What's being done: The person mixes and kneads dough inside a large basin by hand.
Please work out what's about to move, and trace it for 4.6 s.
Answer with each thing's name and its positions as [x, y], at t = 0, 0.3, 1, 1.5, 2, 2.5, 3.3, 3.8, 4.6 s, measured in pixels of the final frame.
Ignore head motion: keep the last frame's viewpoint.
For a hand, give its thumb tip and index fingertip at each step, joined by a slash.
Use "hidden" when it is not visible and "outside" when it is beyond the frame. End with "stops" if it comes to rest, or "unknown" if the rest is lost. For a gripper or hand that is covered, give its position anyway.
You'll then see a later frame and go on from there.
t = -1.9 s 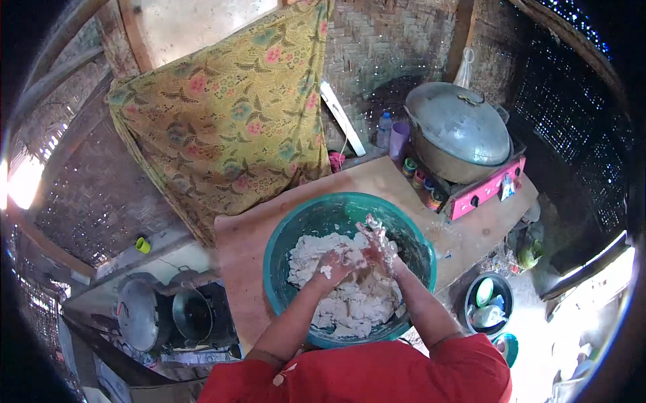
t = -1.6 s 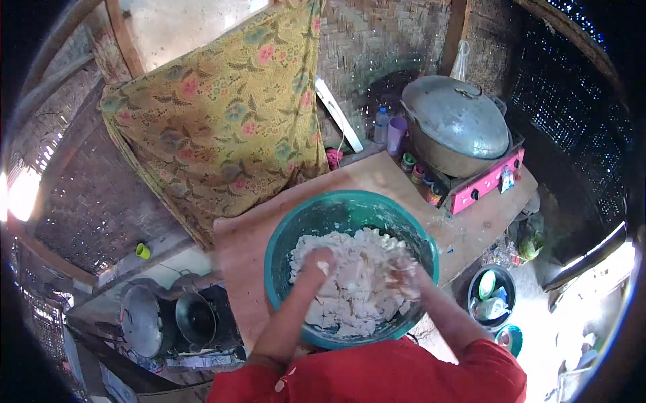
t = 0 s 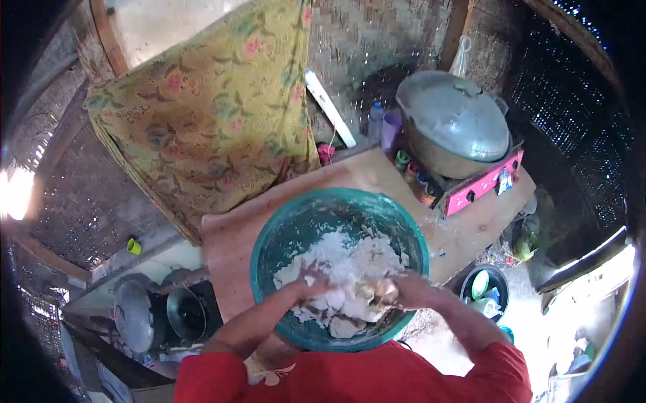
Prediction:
left hand: [335, 291]/[333, 273] [338, 291]/[334, 265] [324, 297]/[330, 278] [322, 269]/[320, 264] [312, 286]/[314, 281] [307, 248]/[309, 242] [331, 310]/[335, 293] [336, 261]/[332, 243] [327, 314]/[327, 287]
right hand: [376, 312]/[367, 286] [364, 266]/[359, 249] [354, 290]/[349, 272] [328, 266]/[328, 257] [349, 277]/[352, 263] [368, 222]/[361, 229] [355, 312]/[352, 295] [347, 265]/[343, 249] [355, 315]/[355, 310]

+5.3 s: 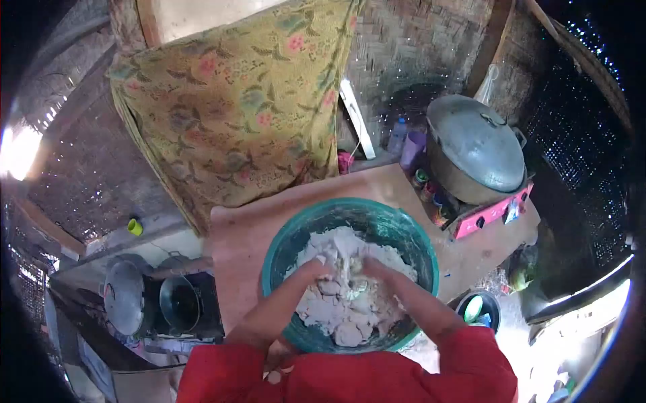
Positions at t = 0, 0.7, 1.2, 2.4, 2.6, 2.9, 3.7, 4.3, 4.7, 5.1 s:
white dough: [348, 283] [348, 291] [357, 301] [351, 302] [353, 299] [352, 295] [349, 297] [350, 284] stops
left hand: [339, 266]/[333, 259] [337, 236]/[328, 221] [348, 297]/[337, 285] [327, 324]/[335, 297] [332, 335]/[343, 300] [336, 286]/[336, 272] [336, 343]/[345, 313] [342, 261]/[337, 253] [323, 318]/[332, 299] [335, 267]/[333, 264]
right hand: [351, 268]/[355, 258] [331, 263]/[331, 264] [365, 330]/[369, 315] [363, 322]/[364, 303] [369, 329]/[369, 296] [348, 291]/[349, 282] [369, 340]/[372, 328] [350, 268]/[358, 263] [349, 342]/[354, 334] [348, 289]/[351, 286]

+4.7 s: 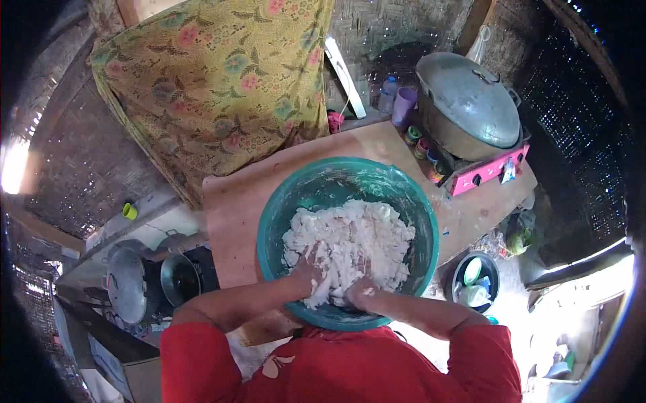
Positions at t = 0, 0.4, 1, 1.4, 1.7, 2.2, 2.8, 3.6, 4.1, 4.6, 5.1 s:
white dough: [348, 249] [350, 245] [352, 249] [351, 236] [361, 238] [362, 241] [353, 243] [353, 244] [355, 244] [356, 247] [349, 241]
large teal plastic basin: [348, 244] [348, 244] [348, 244] [348, 244] [366, 229] [364, 231] [357, 240] stops
left hand: [322, 280]/[329, 259] [330, 225]/[328, 223] [338, 244]/[329, 223] [349, 243]/[346, 222] [354, 233]/[356, 214] [357, 224]/[349, 209] [345, 218]/[341, 199] [336, 295]/[332, 279] [341, 244]/[339, 242] [343, 233]/[337, 215] [339, 193]/[337, 176]
right hand: [349, 304]/[354, 295] [346, 249]/[349, 247] [375, 252]/[377, 245] [374, 230]/[381, 221] [362, 211]/[374, 206] [389, 260]/[388, 239] [370, 220]/[372, 216] [358, 287]/[357, 265] [356, 243]/[356, 227] [390, 214]/[395, 206] [339, 192]/[338, 199]

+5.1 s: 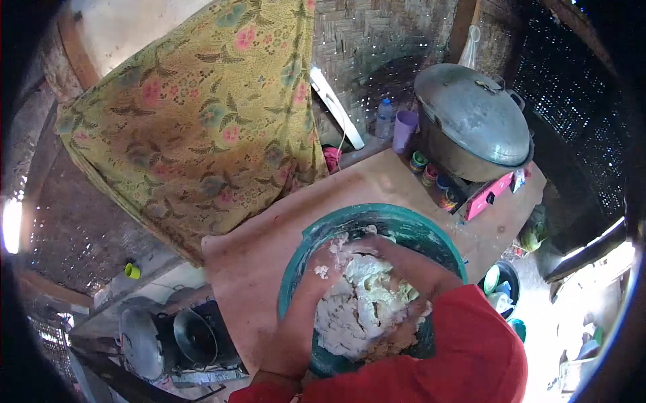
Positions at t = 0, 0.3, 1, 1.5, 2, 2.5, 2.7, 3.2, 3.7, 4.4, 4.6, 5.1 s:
white dough: [365, 300] [368, 315] [366, 307] [370, 304] [367, 307] [366, 304] [372, 307] [375, 318] [369, 294] [371, 294] [369, 292] [367, 288]
left hand: [349, 258]/[344, 239] [344, 257]/[335, 252] [345, 270]/[330, 263] [337, 267]/[329, 262] [338, 258]/[334, 251] [330, 257]/[327, 247] [331, 258]/[325, 246] [356, 305]/[342, 270] [358, 282]/[353, 258] [362, 336]/[360, 331] [362, 311]/[357, 305] [351, 279]/[351, 276]
right hand: [348, 245]/[347, 250] [334, 303]/[343, 293] [354, 240]/[358, 231] [341, 259]/[343, 254] [330, 270]/[329, 266] [334, 262]/[333, 268] [339, 289]/[336, 291] [402, 336]/[394, 309] [362, 265]/[359, 254] [392, 308]/[383, 289] [375, 295]/[366, 280] [356, 257]/[353, 247]

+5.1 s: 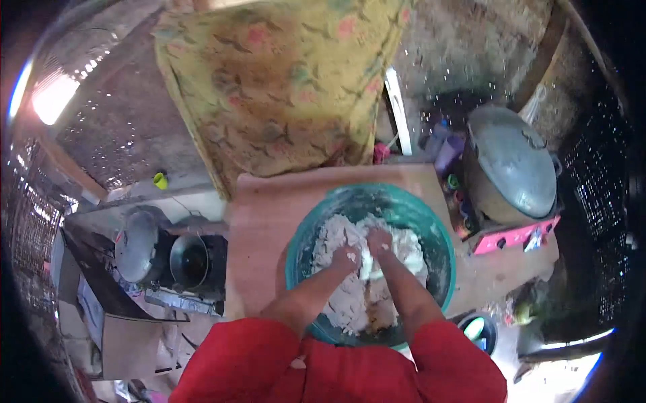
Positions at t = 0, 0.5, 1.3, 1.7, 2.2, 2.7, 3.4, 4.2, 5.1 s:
white dough: [364, 270] [368, 273] [368, 278] [372, 277] [361, 281] [363, 281] [365, 277] [366, 279] [360, 284]
left hand: [355, 256]/[356, 253] [346, 255]/[360, 234] [344, 281]/[359, 262] [410, 263]/[411, 251] [341, 326]/[360, 303] [385, 250]/[396, 242] [323, 310]/[341, 287] [346, 280]/[350, 263] [368, 214]/[370, 198]
right hand: [367, 240]/[368, 231] [402, 271]/[402, 237] [372, 306]/[373, 281] [361, 319]/[365, 299] [374, 327]/[380, 289] [386, 279]/[394, 264] [347, 315]/[353, 297] [354, 277]/[356, 268] [359, 221]/[358, 227]

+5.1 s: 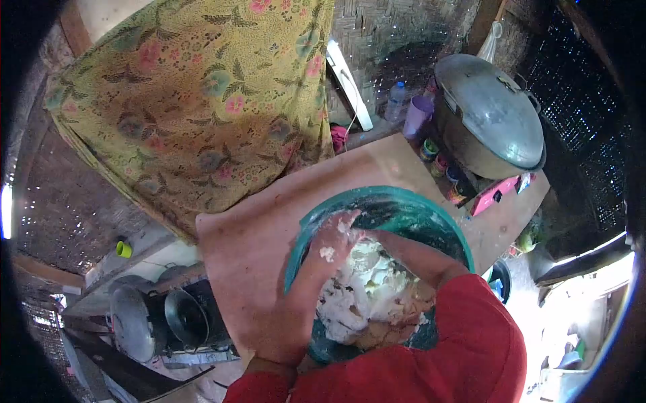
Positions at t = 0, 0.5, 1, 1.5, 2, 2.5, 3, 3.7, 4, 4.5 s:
white dough: [370, 295] [382, 323] [381, 310] [374, 290] [386, 310] [376, 290] [380, 299] [391, 279] [387, 294] [381, 284]
large teal plastic basin: [378, 279] [378, 281] [378, 281] [378, 281] [378, 281] [378, 281] [378, 281] [392, 270] [386, 279] [386, 279]
left hand: [360, 234]/[356, 213] [367, 292]/[360, 271] [379, 332]/[370, 285] [362, 251]/[353, 239] [372, 348]/[375, 319] [363, 283]/[362, 274] [361, 290]/[362, 270] [386, 290]/[386, 261] [375, 236]/[371, 219] [371, 313]/[363, 268]
right hand: [345, 230]/[345, 233] [398, 359]/[387, 326] [401, 312]/[386, 283] [377, 251]/[368, 234] [395, 348]/[388, 317] [379, 275]/[370, 259] [401, 306]/[402, 284] [391, 242]/[395, 221] [390, 317]/[377, 300] [389, 286]/[384, 262]

